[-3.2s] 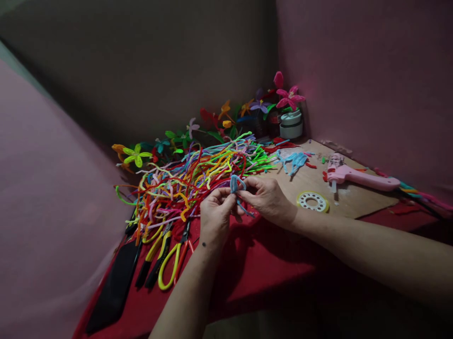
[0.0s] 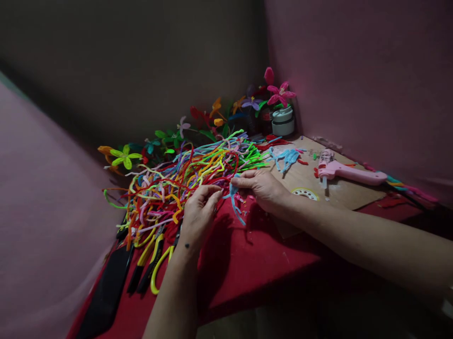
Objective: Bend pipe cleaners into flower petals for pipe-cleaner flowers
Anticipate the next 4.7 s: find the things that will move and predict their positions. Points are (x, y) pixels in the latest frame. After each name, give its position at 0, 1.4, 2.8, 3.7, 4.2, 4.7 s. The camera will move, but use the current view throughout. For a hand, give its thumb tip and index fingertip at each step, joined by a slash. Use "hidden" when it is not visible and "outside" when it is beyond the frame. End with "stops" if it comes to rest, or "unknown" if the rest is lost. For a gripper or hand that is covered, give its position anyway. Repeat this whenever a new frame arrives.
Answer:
light blue pipe-cleaner petal: (234, 192) (235, 199) (226, 203) (228, 203) (227, 198) (233, 195)
left hand: (223, 194)/(224, 194) (240, 206)/(232, 214) (226, 192)/(227, 200) (226, 194)/(226, 200) (227, 192)/(227, 198) (234, 181)/(229, 194)
right hand: (229, 182)/(237, 188) (230, 187)/(237, 194) (224, 208)/(230, 213) (226, 207)/(233, 214) (229, 205)/(234, 209) (235, 200)/(240, 201)

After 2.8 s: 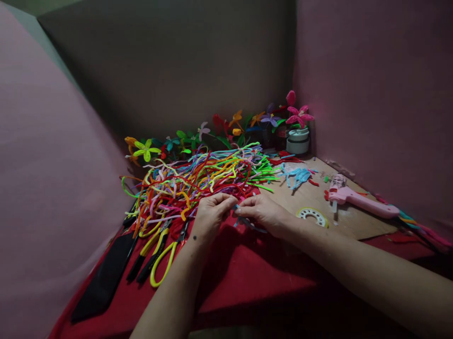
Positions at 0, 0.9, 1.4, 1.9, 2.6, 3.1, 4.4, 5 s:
light blue pipe-cleaner petal: (237, 209) (238, 209) (237, 204) (244, 203) (242, 206) (246, 191) (245, 202) (249, 189)
left hand: (239, 198)/(238, 206) (238, 200)/(236, 206) (239, 198)/(238, 204) (247, 189)/(240, 201) (241, 196)/(239, 204) (246, 197)/(243, 204) (246, 194)/(244, 199) (249, 198)/(246, 199)
right hand: (234, 213)/(239, 219) (236, 213)/(242, 220) (239, 212)/(244, 216) (245, 207)/(250, 209) (244, 213)/(252, 216) (246, 195)/(248, 198) (247, 207)/(255, 209) (249, 196)/(256, 199)

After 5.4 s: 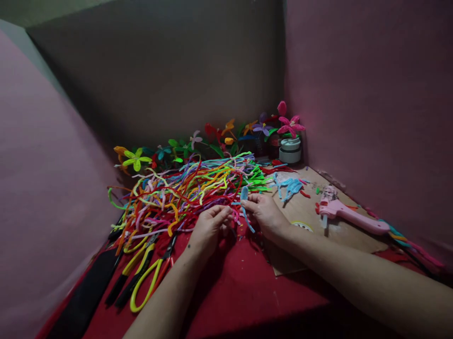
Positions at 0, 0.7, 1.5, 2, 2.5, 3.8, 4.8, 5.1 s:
light blue pipe-cleaner petal: (244, 199) (248, 198) (232, 206) (232, 213) (229, 212) (240, 205) stops
yellow and orange handled scissors: (155, 277) (155, 277) (155, 277) (155, 277) (155, 277) (150, 286) (227, 227) (226, 230)
left hand: (231, 205)/(232, 212) (254, 218)/(250, 230) (235, 208)/(234, 208) (234, 213)/(235, 216) (234, 209)/(232, 214) (151, 296)/(153, 271) (223, 224)/(227, 211) (218, 223)/(219, 221)
right hand: (240, 201)/(247, 207) (242, 199)/(247, 207) (235, 216)/(239, 221) (238, 223)/(242, 228) (234, 222)/(237, 225) (237, 209)/(244, 212) (240, 207)/(242, 202) (241, 214)/(241, 207)

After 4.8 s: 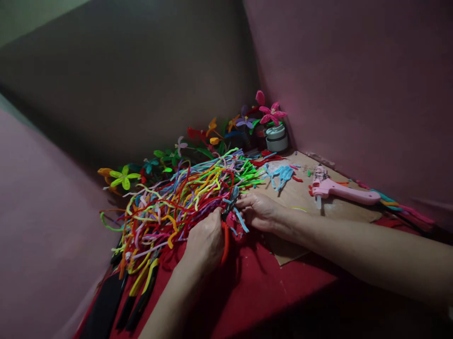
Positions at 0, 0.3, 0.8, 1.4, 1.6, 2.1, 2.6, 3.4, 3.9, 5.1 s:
light blue pipe-cleaner petal: (235, 201) (235, 203) (237, 202) (230, 205) (228, 210) (227, 222) (215, 185) hidden hidden hidden
yellow and orange handled scissors: (225, 229) (225, 231) (211, 236) (210, 243) (209, 245) (209, 245) (209, 245) (209, 245) (209, 245) (205, 242)
left hand: (221, 226)/(223, 212) (216, 227)/(218, 224) (204, 234)/(208, 235) (226, 221)/(227, 217) (230, 217)/(234, 222) (230, 222)/(229, 230) (222, 196)/(219, 203) (232, 183)/(230, 189) (211, 222)/(213, 223) (216, 236)/(222, 218)
right hand: (234, 207)/(235, 201) (236, 213)/(234, 206) (233, 205)/(236, 206) (226, 209)/(231, 210) (224, 216)/(227, 216) (229, 208)/(225, 216) (221, 254)/(236, 258) (227, 272)/(234, 270) (228, 271)/(242, 270) (227, 273)/(239, 273)

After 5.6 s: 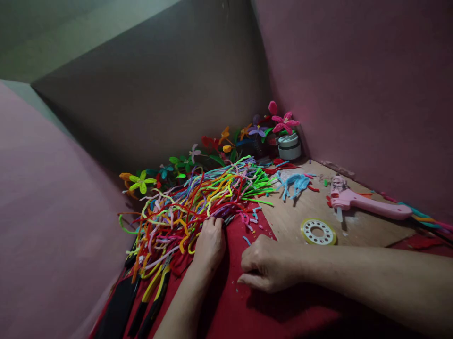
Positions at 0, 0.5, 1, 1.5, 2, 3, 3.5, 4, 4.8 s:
left hand: (218, 228)/(224, 225) (215, 220)/(215, 211) (212, 221)/(214, 219) (207, 219)/(209, 217) (225, 223)/(226, 223) (218, 203)/(217, 203) (228, 208)/(225, 213) (210, 210)/(210, 214) (212, 214)/(211, 221)

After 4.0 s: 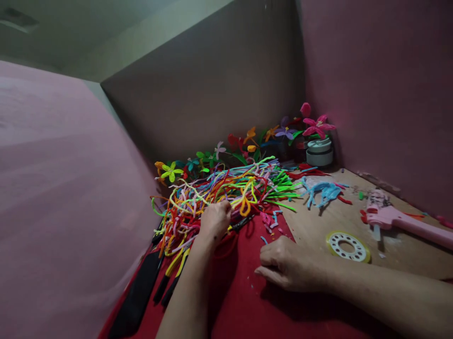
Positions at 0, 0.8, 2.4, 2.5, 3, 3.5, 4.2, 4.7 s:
pale yellow pipe cleaner: hidden hidden (266, 224) (265, 232) (266, 204) (277, 205) (283, 201) (289, 202)
pale yellow pipe cleaner: (187, 187) (187, 187) (187, 187) (187, 187) (187, 187) (183, 187) (285, 215) (296, 198)
left hand: (231, 204)/(230, 208) (234, 208)/(232, 215) (259, 185)/(260, 186) (258, 184)/(258, 184) (213, 184)/(214, 189) (187, 188)/(191, 190) (272, 237)/(269, 245) (251, 197)/(248, 198)
right hand: (260, 273)/(273, 278) (260, 272)/(275, 277) (261, 228)/(267, 234) (259, 235)/(266, 240) (265, 213)/(265, 218) (266, 210)/(265, 219) (272, 203)/(272, 207) (276, 199)/(275, 206)

